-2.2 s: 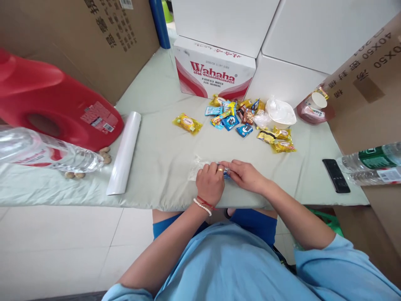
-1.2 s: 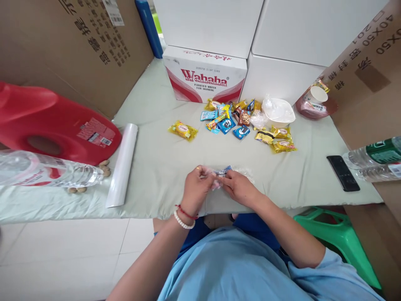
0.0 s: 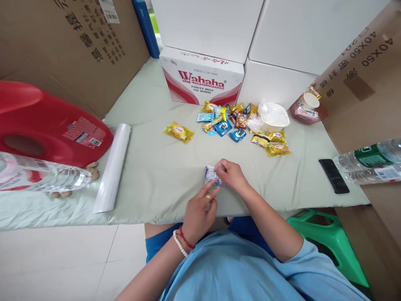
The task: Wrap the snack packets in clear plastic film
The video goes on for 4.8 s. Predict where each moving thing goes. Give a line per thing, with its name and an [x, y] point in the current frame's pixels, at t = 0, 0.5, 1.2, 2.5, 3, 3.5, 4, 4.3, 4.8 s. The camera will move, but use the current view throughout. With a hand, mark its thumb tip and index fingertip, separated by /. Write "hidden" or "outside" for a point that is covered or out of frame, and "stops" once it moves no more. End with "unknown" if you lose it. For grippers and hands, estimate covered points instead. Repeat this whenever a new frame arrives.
blue snack packet: [212, 176] [217, 174] [228, 167] [311, 100] [298, 103] stops
clear plastic film sheet: [213, 175] [218, 173] [228, 167] [311, 100] [298, 103] stops
clear plastic film sheet: [255, 123] [255, 123] [255, 123] [255, 123] [255, 123] [255, 123] [224, 156] [217, 164] [213, 164]
left hand: [213, 196]/[220, 186] [218, 175]/[217, 168] [228, 195]/[233, 195] unknown
right hand: [216, 168]/[216, 171] [223, 169]/[222, 170] [236, 172]/[235, 170] [318, 103]/[315, 101] [302, 102]/[302, 103] [270, 110]/[269, 111] [228, 153]/[228, 151] [219, 159]/[217, 158] [234, 166]/[235, 168]

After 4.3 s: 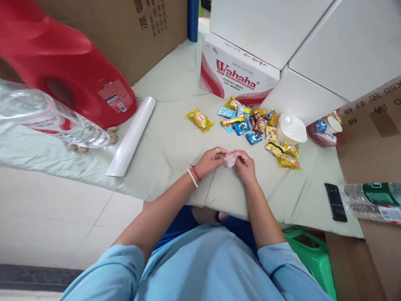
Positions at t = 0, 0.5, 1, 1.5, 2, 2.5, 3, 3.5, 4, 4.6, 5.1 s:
clear plastic film sheet: [231, 160] [228, 158] [228, 156] [235, 156] [245, 155] [242, 156] [237, 157] [228, 160] [239, 176] [241, 180] [229, 175]
left hand: [230, 159]/[230, 154] [221, 156]/[216, 153] [222, 158]/[215, 148] [222, 152]/[217, 151] [222, 151]/[214, 150] [223, 161]/[219, 155] [219, 146]/[215, 151] [221, 150]/[216, 153] [218, 148]/[214, 150] [227, 158]/[229, 162] [229, 168]/[229, 158]
right hand: [233, 156]/[231, 155] [246, 166]/[247, 169] [231, 165]/[241, 151] [251, 159]/[250, 157] [274, 167]/[273, 167] [232, 169]/[231, 158] [234, 186]/[226, 184] [231, 155]/[227, 151] [234, 210]/[229, 206] [222, 198]/[217, 188] [193, 227]/[189, 226]

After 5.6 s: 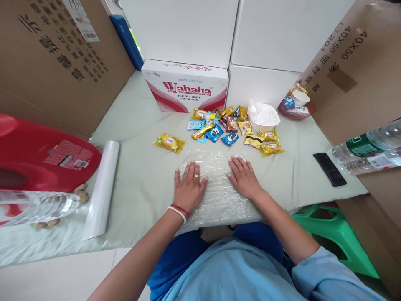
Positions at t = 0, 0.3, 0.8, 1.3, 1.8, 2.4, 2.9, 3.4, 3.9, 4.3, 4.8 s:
blue cookie packet: [230, 139] [230, 139] [233, 132] [209, 178] [224, 168] [209, 180] stops
blue cookie packet: [214, 133] [214, 133] [214, 133] [214, 133] [214, 133] [214, 133] [213, 128] [258, 159] [240, 162] [209, 174] [214, 178]
left hand: [205, 178]/[199, 165] [196, 182]/[191, 168] stops
right hand: [229, 175]/[229, 162] [236, 160]/[233, 154] [236, 135]/[233, 129] [215, 174]/[213, 167] [229, 171]/[227, 161] [225, 152]/[222, 148] [219, 133]/[215, 129] [261, 151]/[260, 152] [238, 168]/[237, 157] [212, 181]/[205, 169] [212, 188]/[208, 168]

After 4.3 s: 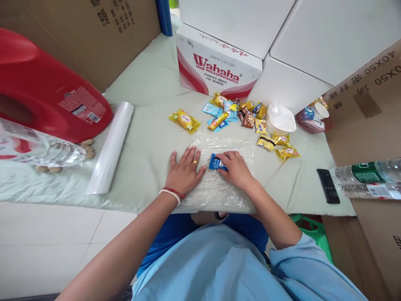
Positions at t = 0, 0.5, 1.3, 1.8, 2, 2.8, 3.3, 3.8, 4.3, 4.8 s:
clear plastic film sheet: [221, 171] [221, 171] [221, 171] [221, 171] [221, 171] [219, 172] [220, 159] [222, 160] [220, 157] [218, 164]
left hand: [205, 166]/[202, 150] [205, 167]/[202, 151] [205, 167]/[201, 151] [205, 167]/[203, 151] [203, 165]/[200, 149] [178, 205]/[184, 205] [195, 148]/[190, 150] [209, 163]/[217, 159] [224, 169]/[225, 163] [218, 173]/[220, 172]
right hand: [219, 169]/[215, 156] [219, 175]/[219, 156] [223, 171]/[221, 159] [219, 171]/[217, 158] [218, 172]/[217, 157] [249, 202]/[244, 203] [250, 158]/[248, 161] [235, 143]/[232, 136] [225, 144]/[225, 144] [226, 173]/[216, 162]

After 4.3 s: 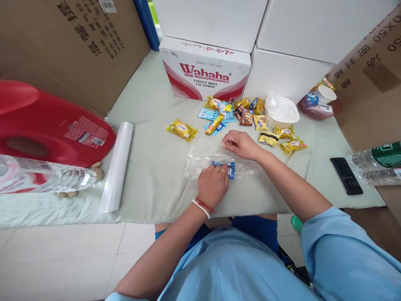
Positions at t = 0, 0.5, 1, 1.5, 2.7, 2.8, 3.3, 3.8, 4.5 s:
clear plastic film sheet: [221, 161] [219, 169] [219, 169] [223, 168] [239, 164] [237, 164] [235, 165] [222, 164] [222, 169]
blue cookie packet: [226, 171] [221, 169] [221, 169] [221, 169] [231, 164] [227, 165] [226, 165] [221, 165] [221, 170]
blue cookie packet: [226, 169] [221, 166] [221, 167] [221, 167] [231, 162] [227, 164] [226, 163] [221, 164] [221, 170]
left hand: [226, 172]/[226, 166] [220, 177]/[223, 175] [217, 178]/[219, 172] [219, 182]/[221, 172] [228, 172]/[237, 171] [230, 176]/[238, 170] [232, 176]/[235, 170] [218, 177]/[223, 171] [224, 180]/[230, 173]
right hand: [223, 147]/[223, 147] [228, 176]/[217, 167] [227, 176]/[220, 172] [230, 178]/[224, 181] [233, 177]/[225, 177] [247, 165]/[239, 171] [247, 166]/[247, 167] [223, 158]/[223, 161] [232, 166]/[228, 173]

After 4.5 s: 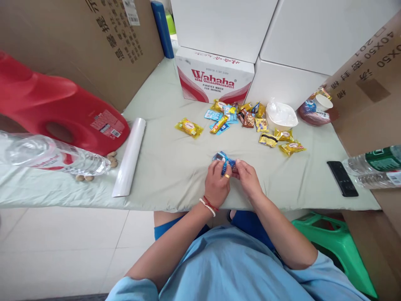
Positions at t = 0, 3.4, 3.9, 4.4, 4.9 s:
clear plastic film sheet: [224, 162] [320, 101] stops
blue cookie packet: [224, 162] [320, 101] stops
blue cookie packet: [224, 162] [320, 101] stops
crumpled clear plastic film: [278, 112] [278, 112] [275, 113] [302, 100] [240, 155]
right hand: [234, 160]/[230, 167] [289, 101]/[289, 105] [272, 105]/[278, 108] [293, 94]/[299, 98] [237, 159]/[236, 157]

